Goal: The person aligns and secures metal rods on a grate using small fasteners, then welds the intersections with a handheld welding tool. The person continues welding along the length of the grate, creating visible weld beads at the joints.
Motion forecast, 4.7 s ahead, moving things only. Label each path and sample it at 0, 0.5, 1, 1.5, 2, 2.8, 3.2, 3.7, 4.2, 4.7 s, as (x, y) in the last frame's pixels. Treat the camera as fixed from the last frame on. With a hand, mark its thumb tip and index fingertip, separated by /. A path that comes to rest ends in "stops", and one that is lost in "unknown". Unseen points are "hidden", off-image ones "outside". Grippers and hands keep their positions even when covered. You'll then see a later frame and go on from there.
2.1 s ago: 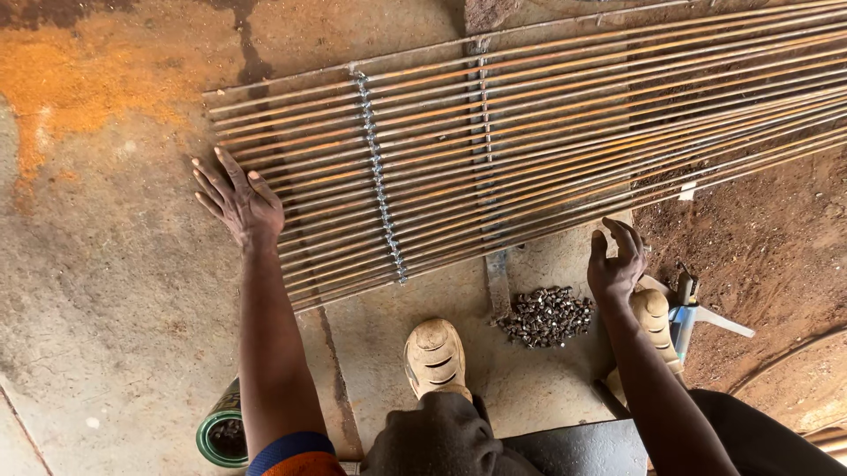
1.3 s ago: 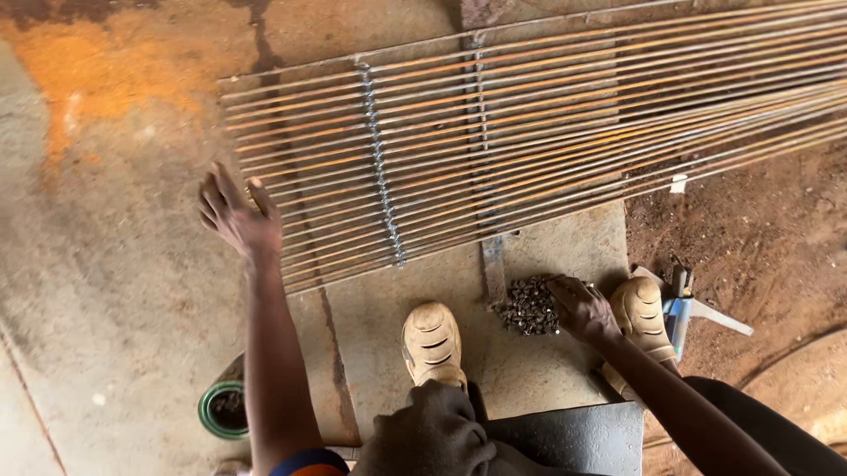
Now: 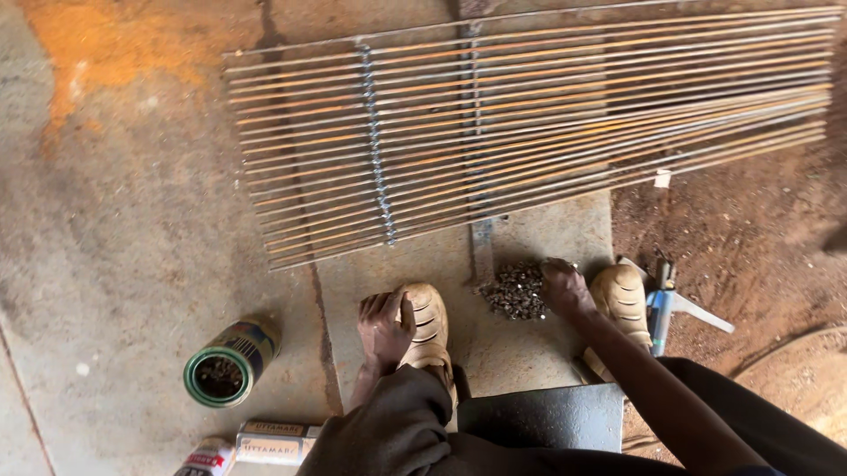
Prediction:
left hand: (406, 297)/(404, 285) (420, 285)/(419, 273) (429, 293)/(428, 280) (427, 295)/(427, 281) (427, 293)/(427, 281) (423, 294)/(422, 284) (422, 293)/(421, 281) (424, 292)/(423, 279) (426, 295)/(425, 283) (437, 274)/(438, 262)
right hand: (543, 269)/(537, 261) (557, 232)/(547, 240) (552, 189)/(548, 182) (550, 203)/(551, 196) (560, 163)/(558, 136) (566, 158)/(564, 132) (566, 166)/(571, 136) (564, 178)/(568, 146) (583, 194)/(584, 177) (548, 201)/(553, 197)

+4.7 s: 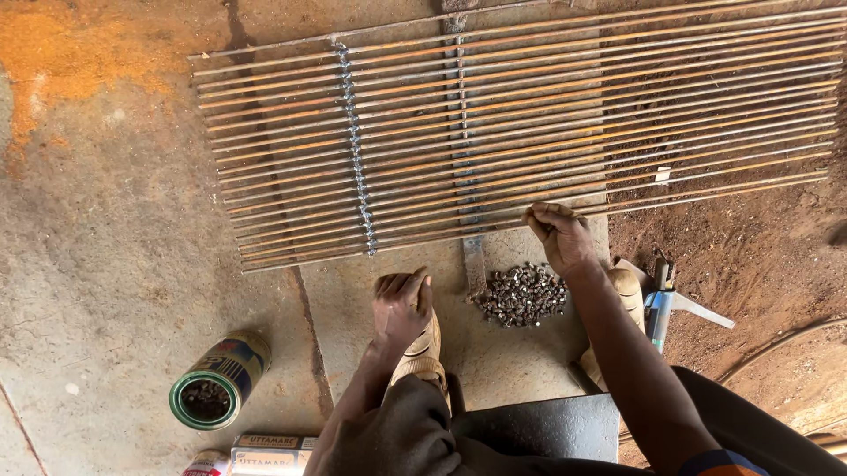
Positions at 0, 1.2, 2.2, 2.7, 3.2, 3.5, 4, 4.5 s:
small metal spacer: hidden hidden hidden hidden hidden hidden (504, 234) (477, 158)
left hand: (425, 281)/(425, 268) (468, 195)/(459, 141) (467, 169)/(461, 151) (455, 161)/(452, 160) (428, 188)/(424, 189) (425, 197)/(423, 198) (444, 188)/(439, 191) (459, 195)/(457, 148)
right hand: (535, 207)/(541, 203) (477, 141)/(473, 137) (480, 149)/(462, 136) (496, 174)/(486, 182) (501, 281)/(501, 284) (508, 269)/(505, 272) (511, 229)/(501, 232) (478, 147)/(474, 142)

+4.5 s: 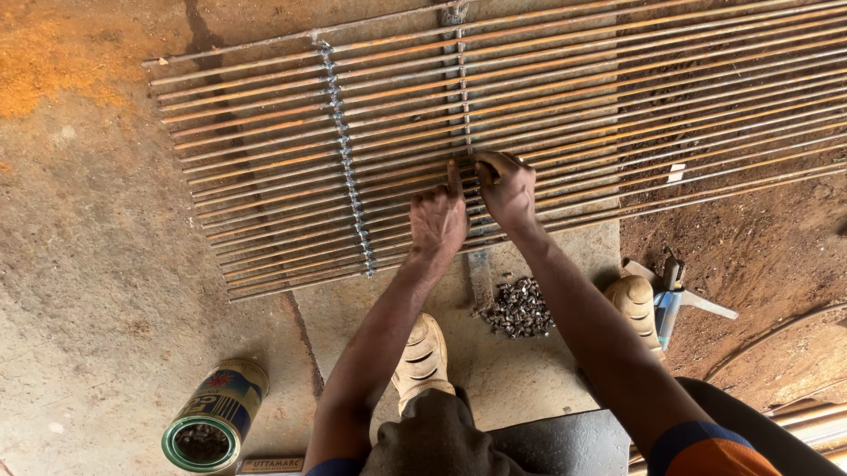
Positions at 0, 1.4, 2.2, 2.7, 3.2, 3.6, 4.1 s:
small metal spacer: hidden hidden (485, 184) (471, 165) (471, 158) (468, 158) hidden
left hand: (454, 195)/(451, 146) (445, 186)/(439, 182) (454, 211)/(451, 163) (458, 204)/(454, 158) (470, 199)/(451, 168) (471, 176)/(463, 189) (468, 197)/(453, 190)
right hand: (475, 147)/(470, 141) (507, 264)/(500, 262) (489, 176)/(483, 177) (476, 185)/(464, 162) (485, 179)/(474, 146) (477, 179)/(466, 149) (480, 164)/(476, 158)

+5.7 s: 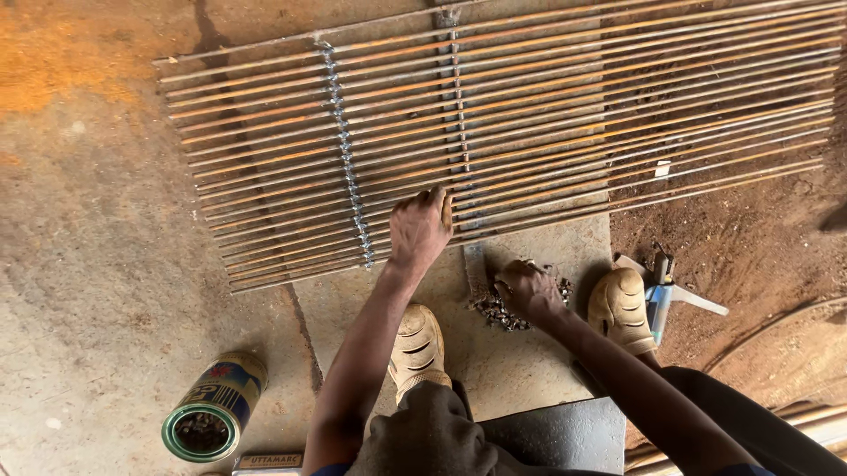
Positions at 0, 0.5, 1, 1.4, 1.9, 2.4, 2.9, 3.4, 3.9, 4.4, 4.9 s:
small metal spacer: hidden hidden hidden hidden hidden hidden hidden (497, 211) (469, 186) stops
left hand: (447, 196)/(441, 189) (444, 201)/(436, 205) (451, 216)/(446, 168) (459, 212)/(457, 182) (452, 194)/(450, 172) (448, 207)/(446, 190) (440, 210)/(436, 210) (445, 224)/(441, 184) (460, 225)/(453, 194) (459, 203)/(449, 188) (447, 206)/(443, 186)
right hand: (491, 280)/(497, 282) (514, 256)/(510, 265) (478, 180)/(478, 176) (465, 171)/(462, 163) (475, 181)/(456, 164) (505, 273)/(501, 271) (499, 282)/(494, 281) (499, 206)/(496, 206) (465, 180)/(462, 172) (473, 183)/(457, 174) (493, 222)/(490, 223)

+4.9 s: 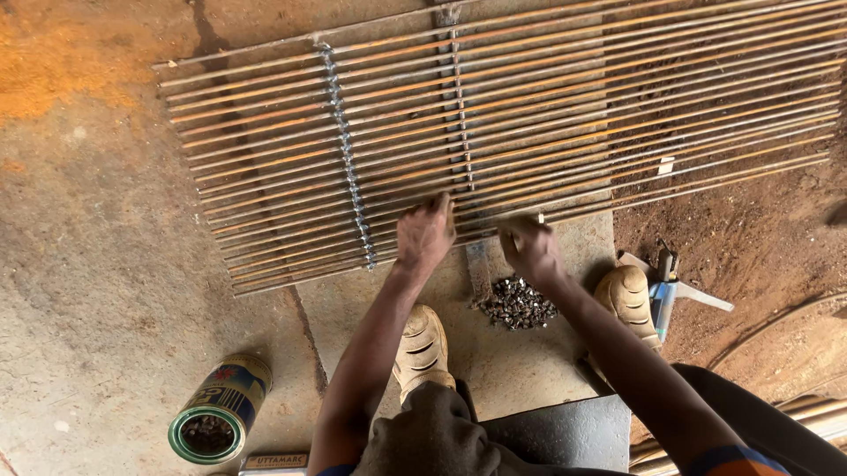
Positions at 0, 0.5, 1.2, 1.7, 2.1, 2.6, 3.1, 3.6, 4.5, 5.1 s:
small metal spacer: hidden hidden (490, 201) (471, 189) (470, 187) (470, 191) hidden hidden hidden hidden
left hand: (450, 204)/(445, 184) (436, 208)/(434, 205) (449, 224)/(446, 195) (457, 222)/(454, 182) (416, 208)/(458, 166) (457, 200)/(452, 194) (441, 233)/(436, 203) (453, 237)/(450, 195) (442, 205)/(458, 183) (432, 187)/(455, 160)
right hand: (495, 220)/(493, 221) (506, 280)/(504, 281) (492, 198)/(486, 195) (464, 182)/(465, 173) (470, 183)/(458, 178) (470, 189)/(457, 170) (525, 234)/(518, 229) (502, 215)/(496, 215) (467, 187)/(465, 183) (465, 192)/(456, 184)

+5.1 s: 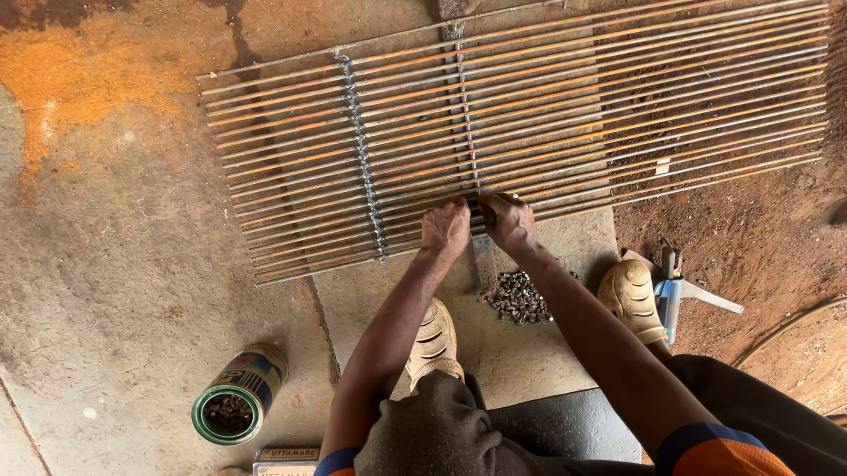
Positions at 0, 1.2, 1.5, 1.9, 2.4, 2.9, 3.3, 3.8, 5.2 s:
left hand: (443, 194)/(465, 169) (447, 222)/(441, 218) (464, 232)/(458, 223) (467, 251)/(463, 205) (470, 242)/(465, 197) (456, 235)/(463, 199) (453, 247)/(449, 221) (445, 261)/(438, 257) (441, 267)/(436, 264)
right hand: (474, 197)/(465, 190) (505, 257)/(489, 262) (510, 230)/(503, 232) (482, 204)/(480, 204) (477, 202)/(472, 194) (485, 212)/(470, 201) (511, 249)/(509, 247) (507, 266)/(505, 266) (510, 230)/(504, 229)

